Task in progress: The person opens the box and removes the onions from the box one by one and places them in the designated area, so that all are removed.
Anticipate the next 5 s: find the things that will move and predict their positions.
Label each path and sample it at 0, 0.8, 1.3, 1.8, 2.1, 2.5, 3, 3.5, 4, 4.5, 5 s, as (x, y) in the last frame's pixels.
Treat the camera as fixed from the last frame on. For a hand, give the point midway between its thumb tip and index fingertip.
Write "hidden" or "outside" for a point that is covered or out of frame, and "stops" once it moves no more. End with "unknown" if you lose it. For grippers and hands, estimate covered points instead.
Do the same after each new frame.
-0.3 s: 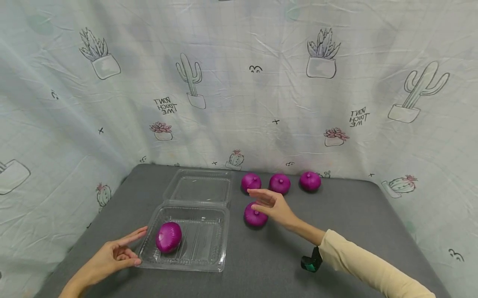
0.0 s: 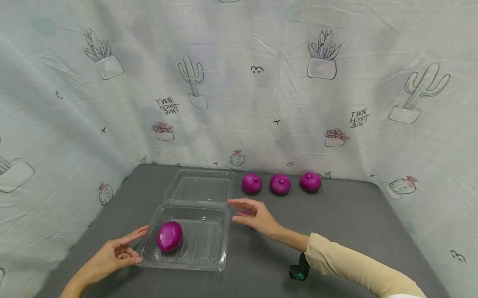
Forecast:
purple onion: (170, 237) (170, 237) (170, 237) (169, 237) (168, 239) (172, 232) (181, 227) (190, 228) (190, 229) (194, 230) (217, 226)
right hand: (229, 212) (172, 230) (164, 231) (162, 235) (160, 239) (164, 232) (176, 230) (181, 220) (181, 222) (181, 229) (207, 230)

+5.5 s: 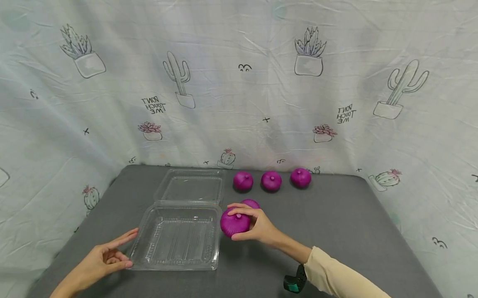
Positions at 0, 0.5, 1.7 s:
purple onion: (235, 223) (263, 228) (279, 212)
right hand: (226, 228) (255, 232) (271, 216)

